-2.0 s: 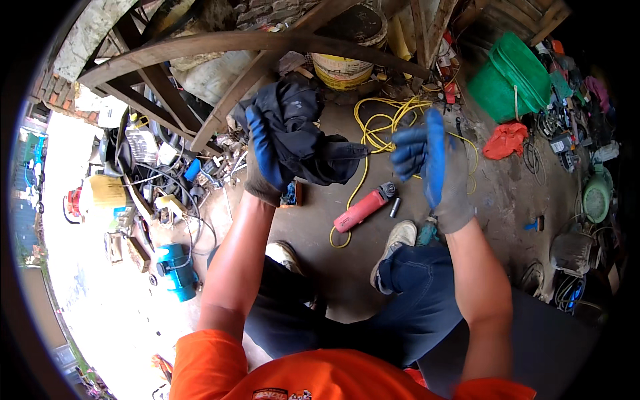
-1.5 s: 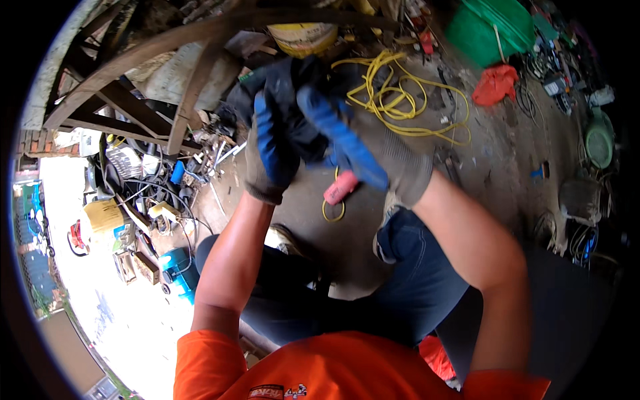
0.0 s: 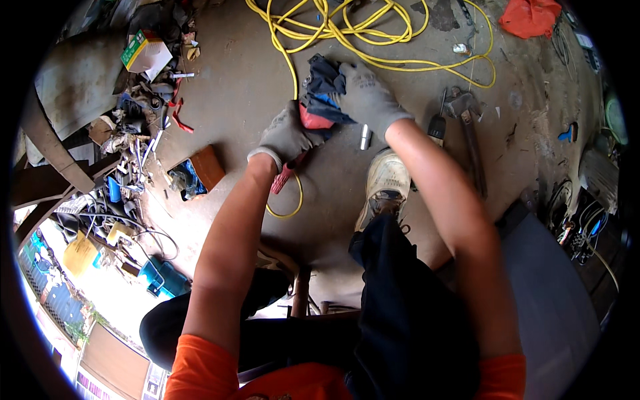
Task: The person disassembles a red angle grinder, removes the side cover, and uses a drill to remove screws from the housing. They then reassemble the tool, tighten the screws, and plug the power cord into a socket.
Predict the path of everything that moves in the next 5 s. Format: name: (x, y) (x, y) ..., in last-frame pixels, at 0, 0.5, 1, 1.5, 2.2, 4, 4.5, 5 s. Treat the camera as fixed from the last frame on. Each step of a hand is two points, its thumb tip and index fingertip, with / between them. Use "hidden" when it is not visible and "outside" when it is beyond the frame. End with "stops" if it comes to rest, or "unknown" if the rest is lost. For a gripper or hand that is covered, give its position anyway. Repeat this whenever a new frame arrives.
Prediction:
dark cloth rag: (324, 88) (324, 85) (354, 72) (342, 102) (342, 105) hidden hidden hidden
red angle grinder: (303, 135) (304, 133) (306, 129) (310, 131) (318, 130) (319, 150) (319, 150) (311, 146)
left hand: (326, 135)/(303, 107) (325, 136)/(304, 106) (326, 140)/(303, 110) (327, 145)/(305, 114) (336, 142)/(308, 115) (146, 298)/(119, 235) (314, 186)/(295, 142) (333, 148)/(314, 111)
right hand: (327, 95)/(342, 70) (331, 97)/(349, 61) (343, 84)/(358, 77) (332, 118)/(349, 105) (349, 115)/(358, 102) unknown

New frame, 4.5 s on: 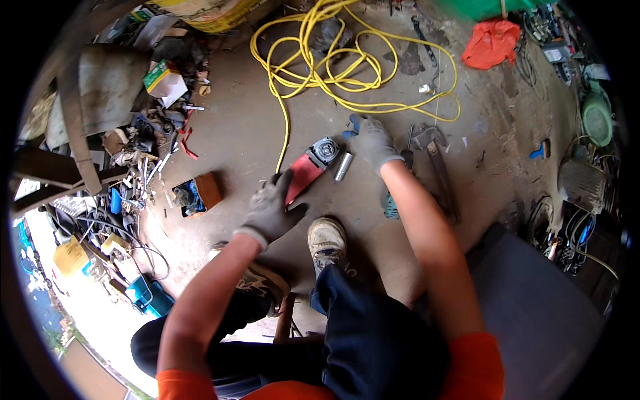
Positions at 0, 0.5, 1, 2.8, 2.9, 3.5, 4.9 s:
left hand: (301, 209)/(288, 171) (320, 181)/(305, 148) (325, 179)/(308, 147) stops
right hand: (347, 134)/(353, 121) (359, 139)/(356, 136) (339, 171)/(351, 152) (332, 132)/(327, 125) (330, 133)/(324, 125) (332, 140)/(321, 131) (348, 110)/(349, 103)

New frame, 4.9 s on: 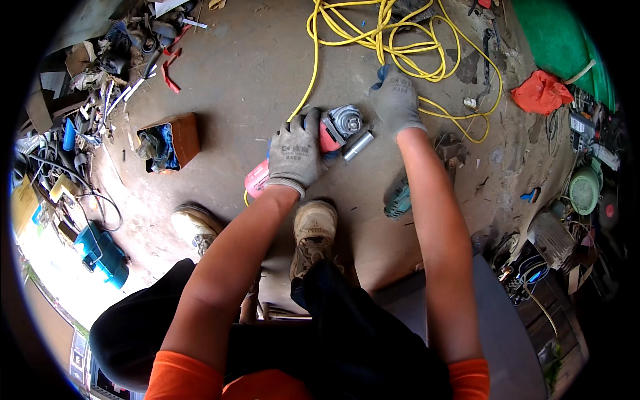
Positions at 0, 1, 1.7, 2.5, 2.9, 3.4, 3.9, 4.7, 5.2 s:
teal cordless drill: (400, 197) (400, 197) (400, 197) (400, 197) (400, 197) (412, 190) (436, 234) (407, 205) (402, 191)
left hand: (332, 151)/(318, 111) (324, 140)/(320, 113) (322, 138)/(323, 112) (325, 138)/(322, 113) (325, 139)/(322, 113) (349, 151)/(330, 104) (361, 141)/(337, 103) (350, 138)/(332, 106) (349, 136)/(334, 105)
right hand: (379, 85)/(381, 78) (345, 113)/(340, 89) (341, 105)/(335, 90) (334, 112)/(333, 92) (345, 108)/(346, 91) (412, 208)/(433, 178) (415, 263)/(434, 232) (392, 230)/(405, 206) (394, 223)/(403, 193)

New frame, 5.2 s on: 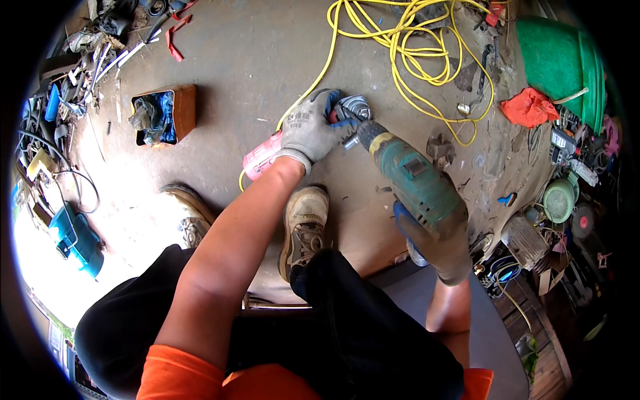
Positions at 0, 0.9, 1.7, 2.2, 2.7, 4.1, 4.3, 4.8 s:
teal cordless drill: (414, 180) (413, 152) (413, 161) (395, 160) (390, 166) (413, 188) (413, 188) (417, 177)
right hand: (401, 210)/(412, 182) (401, 187)/(406, 152) (394, 192)/(402, 158) (384, 189)/(396, 154) (378, 192)/(393, 149) (399, 218)/(403, 196) (398, 217)/(401, 197) (401, 205)/(407, 177)

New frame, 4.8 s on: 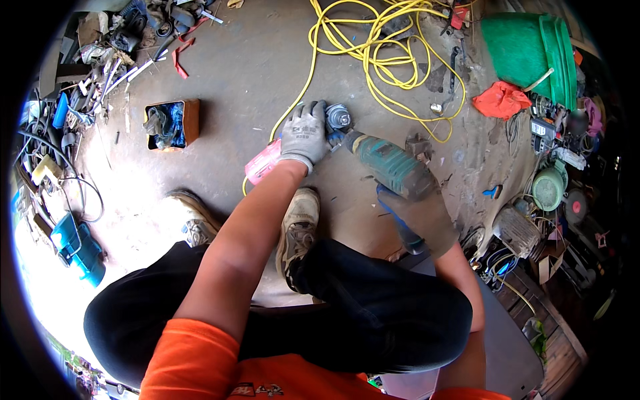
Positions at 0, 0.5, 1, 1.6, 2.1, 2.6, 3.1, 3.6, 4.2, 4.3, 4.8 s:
red angle grinder: (298, 142) (297, 144) (296, 144) (298, 144) (298, 145) (290, 145) (286, 147) (286, 148) (288, 150) stops
teal cordless drill: (392, 166) (388, 166) (388, 167) (387, 169) (390, 164) (402, 170) (400, 166) (399, 161) (402, 148) (399, 147) (401, 137)
left hand: (334, 135)/(320, 102) (334, 137)/(321, 101) (336, 136)/(322, 102) (340, 135)/(321, 103) (337, 136)/(322, 103) (332, 140)/(320, 109) (347, 127)/(327, 109) (349, 126)/(328, 110) (328, 138)/(320, 112) stops
right hand: (381, 192)/(384, 168) (381, 196)/(383, 175) (387, 200)/(381, 186) (377, 195)/(380, 174) (390, 197)/(380, 186) (397, 191)/(392, 166) (387, 192)/(390, 163) (385, 187)/(389, 159) (393, 174)/(397, 140) (391, 173)/(396, 139) (390, 166)/(390, 137)

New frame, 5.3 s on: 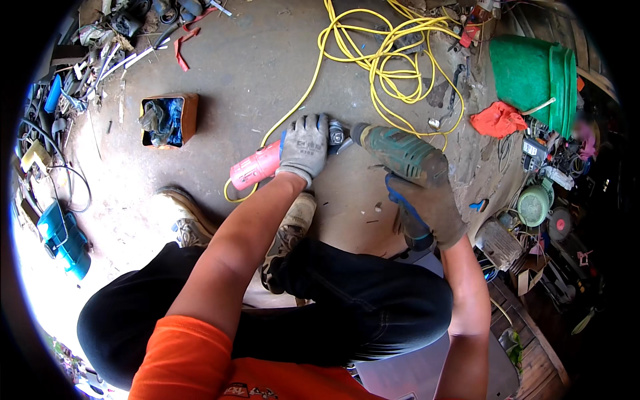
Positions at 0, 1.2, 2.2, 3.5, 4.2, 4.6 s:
teal cordless drill: (402, 155) (402, 153) (390, 186) (357, 198) (368, 199) (374, 194)
left hand: (322, 137)/(323, 117) (321, 135)/(322, 115) (333, 154)/(316, 113) (320, 151)/(309, 114) (329, 154)/(321, 115) (324, 154)/(314, 114)
right hand: (389, 182)/(391, 153) (389, 179)/(390, 149) (378, 210)/(384, 188) (347, 221)/(359, 194) (358, 221)/(365, 209) (363, 217)/(370, 195)

